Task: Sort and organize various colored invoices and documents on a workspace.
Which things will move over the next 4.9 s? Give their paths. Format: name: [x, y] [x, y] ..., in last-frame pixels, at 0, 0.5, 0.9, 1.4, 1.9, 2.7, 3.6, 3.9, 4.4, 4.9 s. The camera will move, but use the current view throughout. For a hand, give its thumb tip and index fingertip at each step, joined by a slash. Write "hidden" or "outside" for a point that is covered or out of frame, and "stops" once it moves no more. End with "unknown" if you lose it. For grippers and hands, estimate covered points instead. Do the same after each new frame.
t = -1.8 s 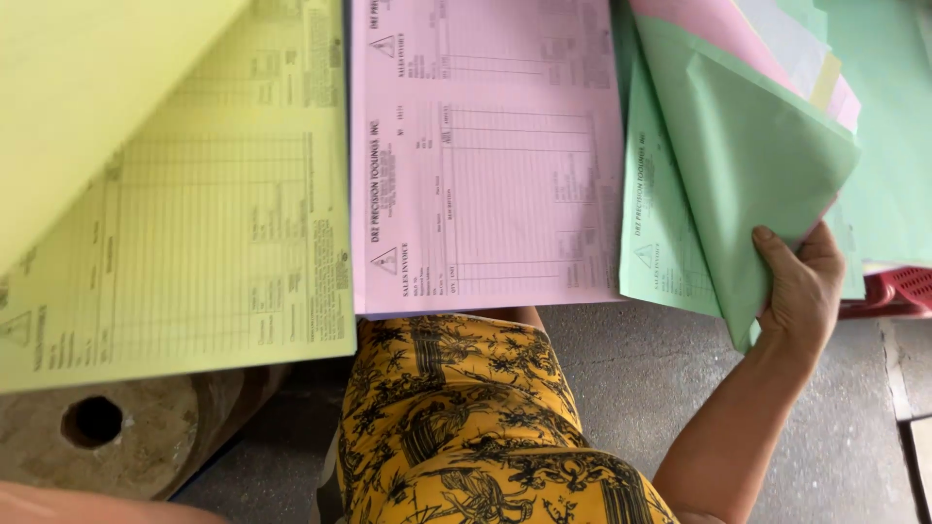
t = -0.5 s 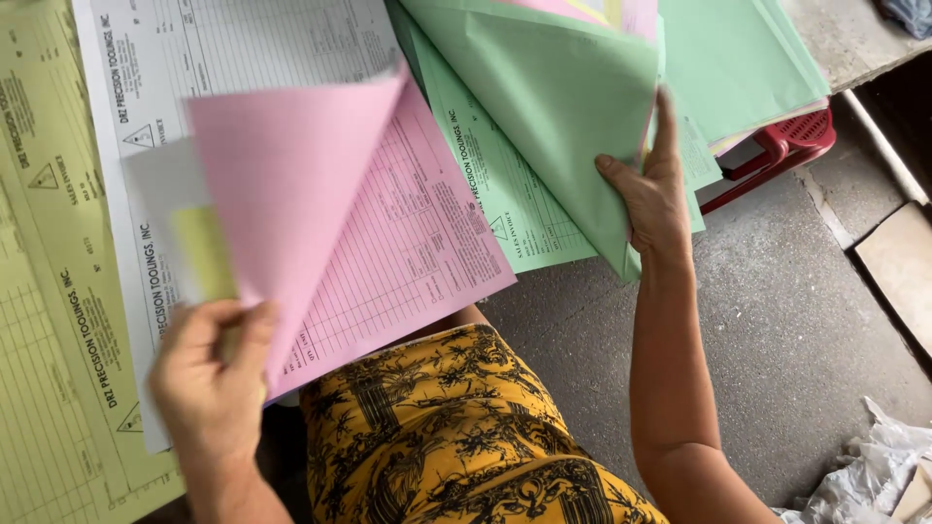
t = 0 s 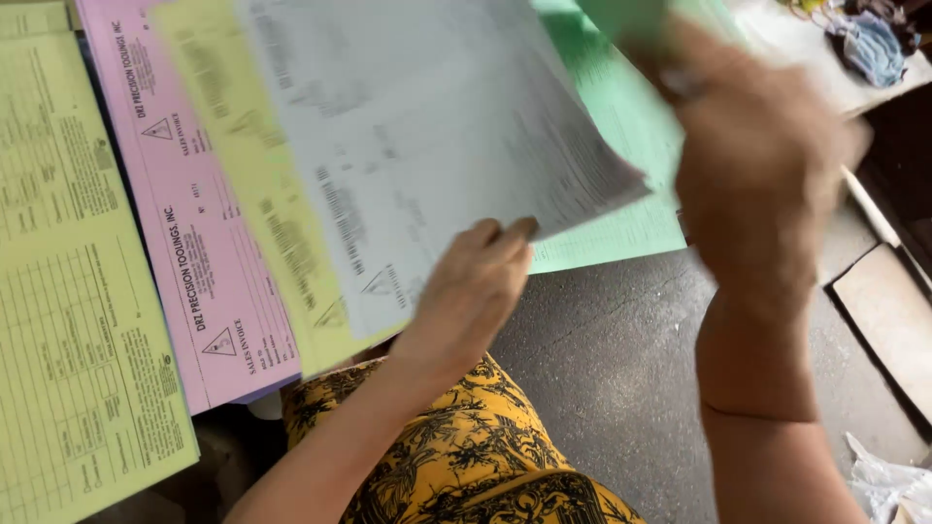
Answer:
stack of multicolored invoices with green back: [626, 17] [449, 92] [457, 66] [423, 92] [385, 121] [332, 102] [299, 91] [301, 78] [512, 51] [717, 81]
set of white, yellow and pink invoices: [408, 146] [422, 188] [401, 152] hidden hidden hidden hidden hidden hidden hidden
left hand: [500, 266]/[514, 257] [561, 238]/[555, 243] [569, 175]/[563, 178] [502, 191]/[439, 79] outside/[32, 28] [12, 62]/outside outside unknown
right hand: [703, 87]/[677, 67] [616, 187]/[604, 197] [594, 193]/[598, 154] unknown

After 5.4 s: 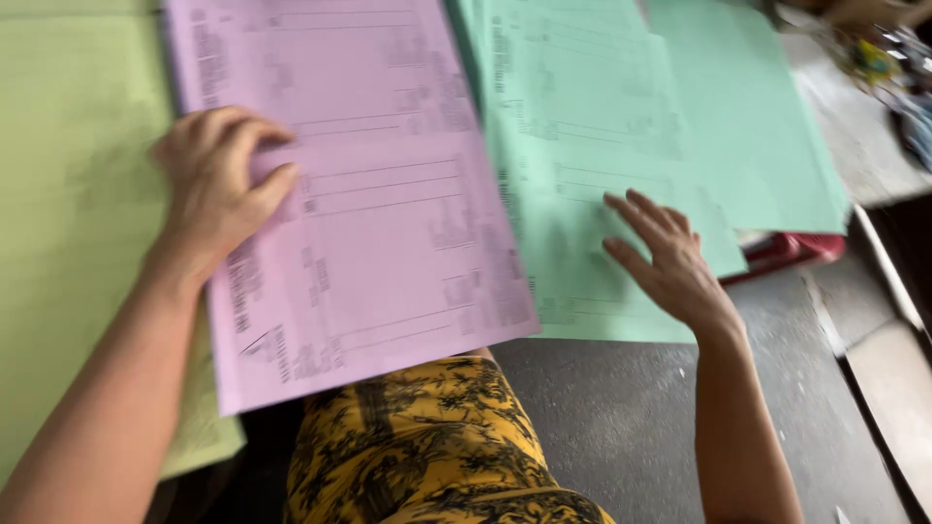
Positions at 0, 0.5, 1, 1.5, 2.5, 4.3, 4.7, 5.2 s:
second stack of multicolored invoices: hidden outside outside hidden outside hidden [358, 237] [342, 236]
left hand: [291, 175]/[281, 155] [126, 82]/[133, 51] outside outside outside [26, 515]/[17, 480] [21, 493]/outside unknown
right hand: [614, 238]/[617, 197] [592, 161]/[595, 136] [258, 203]/[294, 195] outside outside unknown

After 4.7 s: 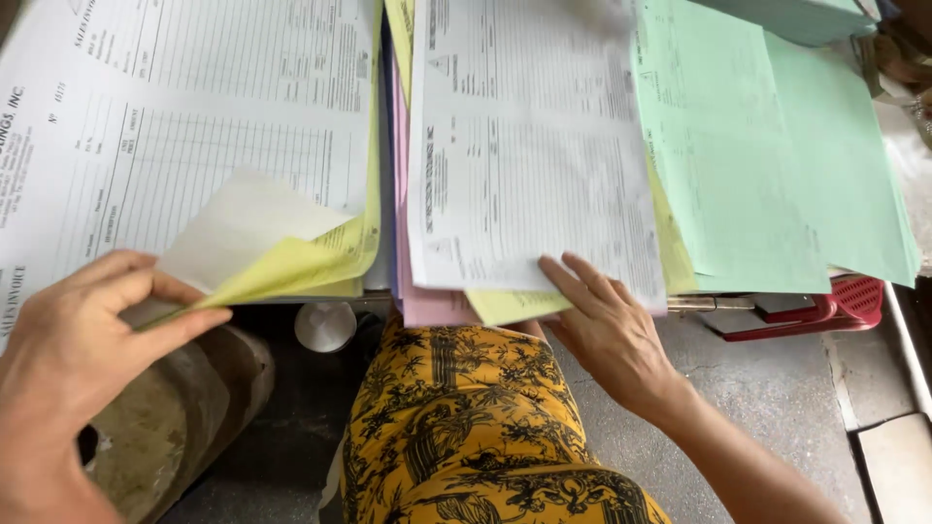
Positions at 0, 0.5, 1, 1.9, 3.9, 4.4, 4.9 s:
second stack of multicolored invoices: [532, 160] [524, 152] [512, 160] [718, 145] hidden hidden hidden
set of white, yellow and pink invoices: [189, 153] [163, 130] [111, 86] [421, 140] hidden hidden hidden
right hand: [541, 325]/[552, 295] [538, 294]/[553, 275] [620, 193]/[626, 132] [705, 300]/[707, 287] unknown

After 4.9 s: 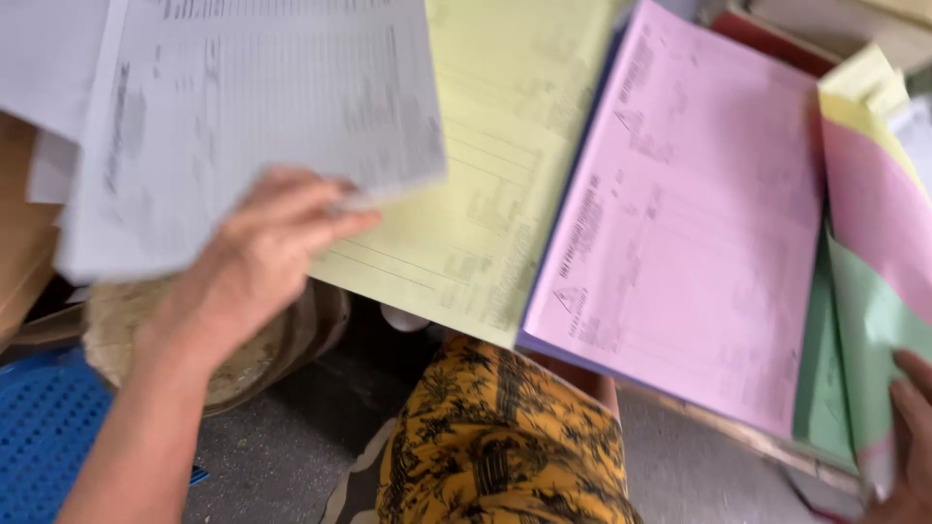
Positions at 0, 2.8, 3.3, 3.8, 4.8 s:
second stack of multicolored invoices: hidden hidden [842, 271] [889, 276] outside
set of white, yellow and pink invoices: [255, 124] [770, 254] [670, 357] [716, 300] hidden
left hand: [333, 225]/[368, 212] [761, 311]/[764, 249] [776, 436]/[783, 431] [818, 422]/[820, 395] outside

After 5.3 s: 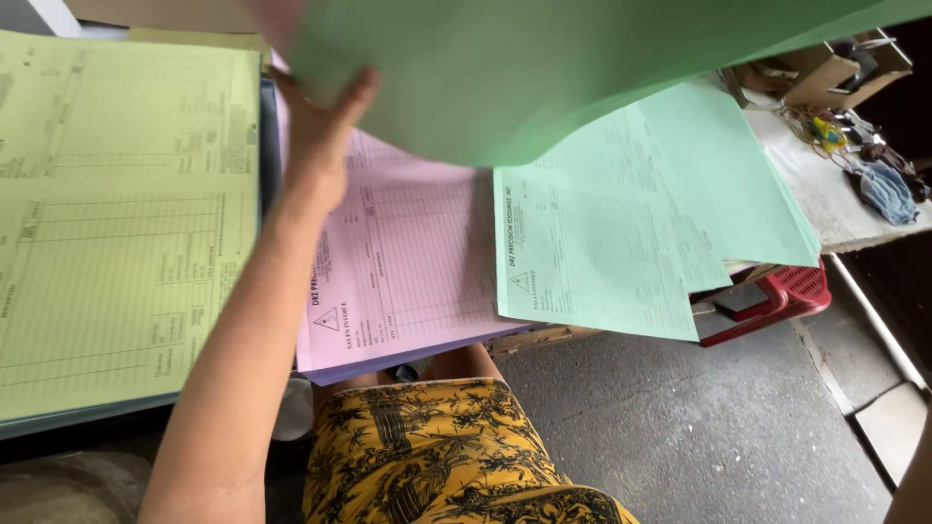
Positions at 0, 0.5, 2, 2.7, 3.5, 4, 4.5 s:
second stack of multicolored invoices: [510, 65] [444, 89] [356, 82] [423, 111] [730, 180] [727, 181] hidden
left hand: [374, 87]/[275, 51] [214, 12]/outside [136, 82]/[106, 45] [227, 77]/[208, 39] [593, 307]/[589, 276] [460, 260]/[470, 246] outside

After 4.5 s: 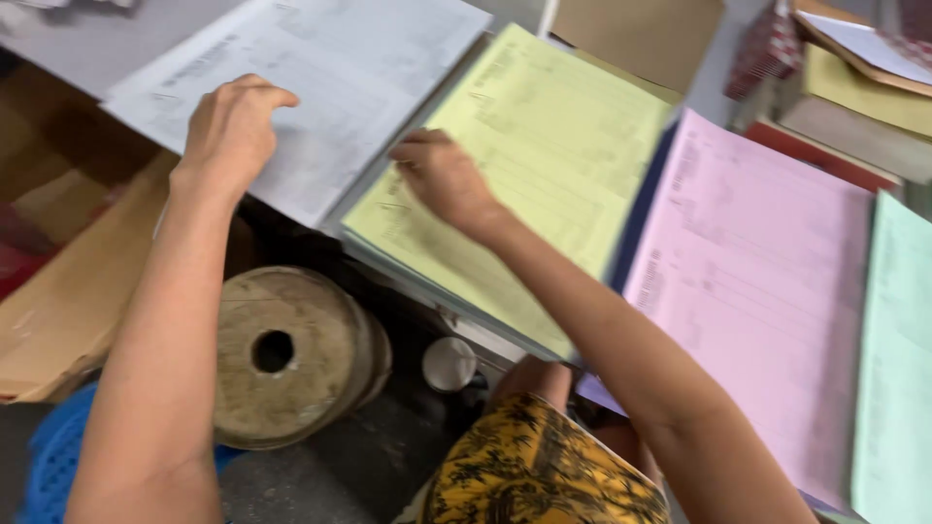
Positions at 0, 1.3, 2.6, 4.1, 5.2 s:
set of white, yellow and pink invoices: [306, 95] [375, 82] [561, 174] [699, 246] outside
pair of white and yellow invoices: hidden [214, 68] [390, 108] [447, 153] [498, 134]
left hand: [255, 119]/[298, 104] [203, 157]/[194, 102] [364, 151]/[390, 146] [441, 297]/[458, 260] [422, 208]/[407, 214]
right hand: [399, 166]/[395, 155] [332, 145]/[344, 148] [535, 250]/[541, 251] [726, 406]/[719, 394] outside

